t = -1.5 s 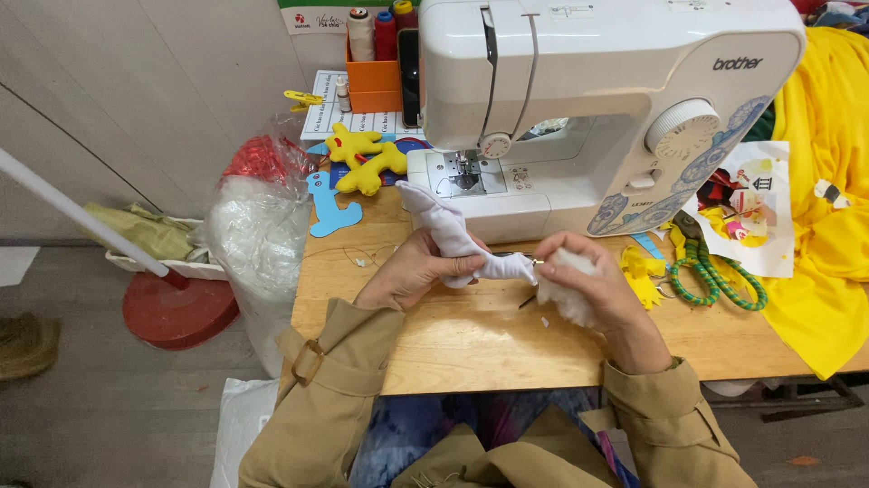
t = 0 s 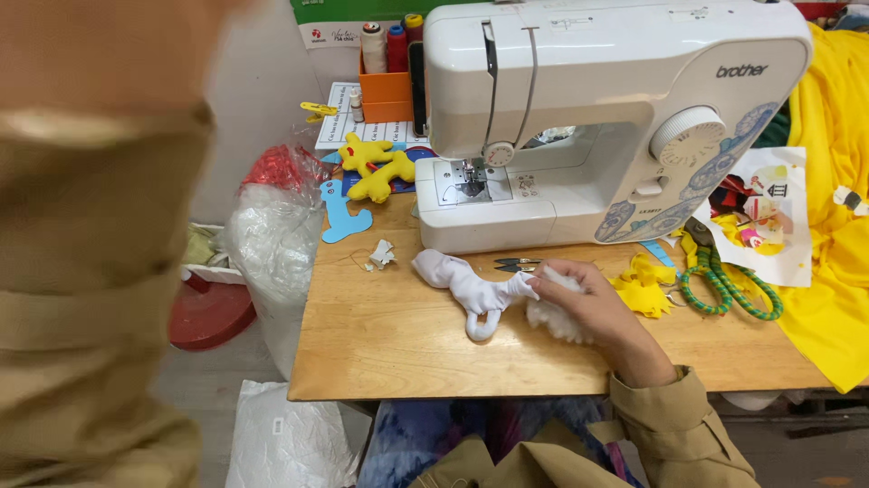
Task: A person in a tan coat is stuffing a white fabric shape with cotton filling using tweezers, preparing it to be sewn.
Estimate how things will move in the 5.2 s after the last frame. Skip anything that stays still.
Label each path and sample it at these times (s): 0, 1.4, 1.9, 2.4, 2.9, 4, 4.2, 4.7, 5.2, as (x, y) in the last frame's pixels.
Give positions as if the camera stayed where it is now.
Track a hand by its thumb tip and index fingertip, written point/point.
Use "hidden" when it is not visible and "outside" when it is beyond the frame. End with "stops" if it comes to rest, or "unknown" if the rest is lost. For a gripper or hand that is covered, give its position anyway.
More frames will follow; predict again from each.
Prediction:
white fabric toy shape: (471, 287) (495, 294) stops
wad of white cotton filling: (558, 308) (556, 298) (554, 292) (585, 255) (533, 279) (524, 277) (527, 274) (533, 278) (539, 290)
right hand: (527, 286)/(530, 292) (530, 287)/(531, 286) (532, 277)/(532, 277) (556, 255)/(579, 230) (517, 282)/(509, 268) (517, 275)/(511, 264) (520, 277)/(525, 259) (516, 270)/(520, 266) (518, 274)/(530, 264)

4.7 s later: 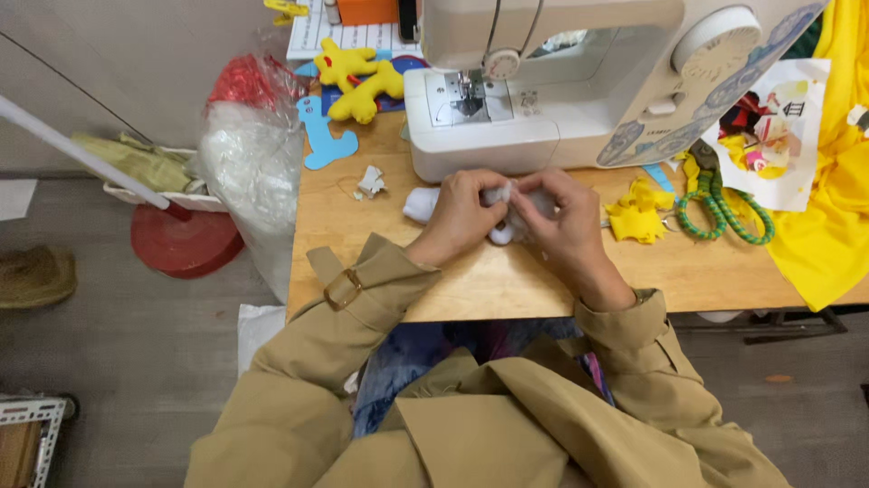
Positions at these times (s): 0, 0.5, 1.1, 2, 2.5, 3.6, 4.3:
white fabric toy shape: (489, 217) (493, 222) (493, 216) (491, 210) (458, 208) stops
wad of white cotton filling: (527, 206) (532, 218) (530, 201) (530, 206) (524, 198) (544, 204) (542, 216)
left hand: (504, 207)/(514, 188) (506, 210)/(525, 190) (508, 198)/(515, 181) (506, 204)/(522, 180) (512, 206)/(526, 184) (521, 209)/(535, 181) (520, 213)/(539, 188)
right hand: (509, 198)/(514, 193) (512, 202)/(524, 191) (510, 201)/(528, 176) (520, 198)/(538, 173) (526, 206)/(525, 196) (529, 197)/(547, 180) (523, 199)/(536, 183)

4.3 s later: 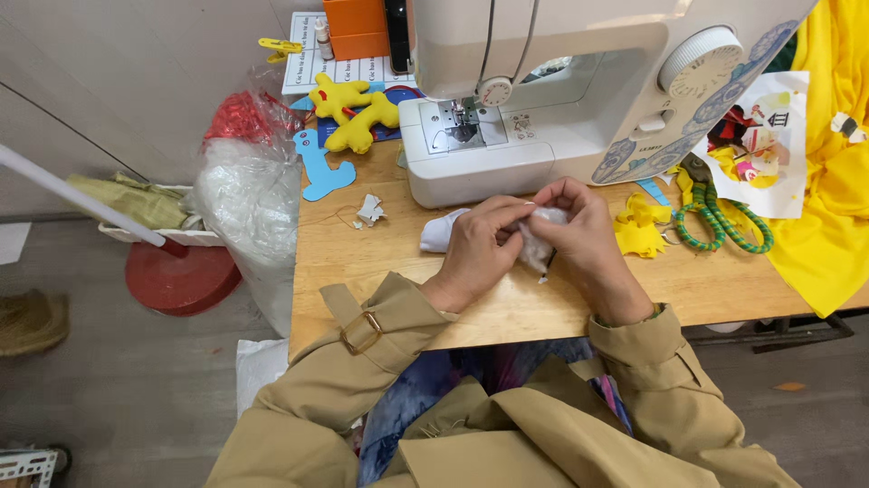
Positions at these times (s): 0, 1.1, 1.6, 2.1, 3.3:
white fabric toy shape: (455, 230) (438, 240) stops
left hand: (519, 232)/(536, 207) (504, 220)/(521, 201) stops
right hand: (521, 218)/(533, 201) (571, 206)/(577, 196) unknown

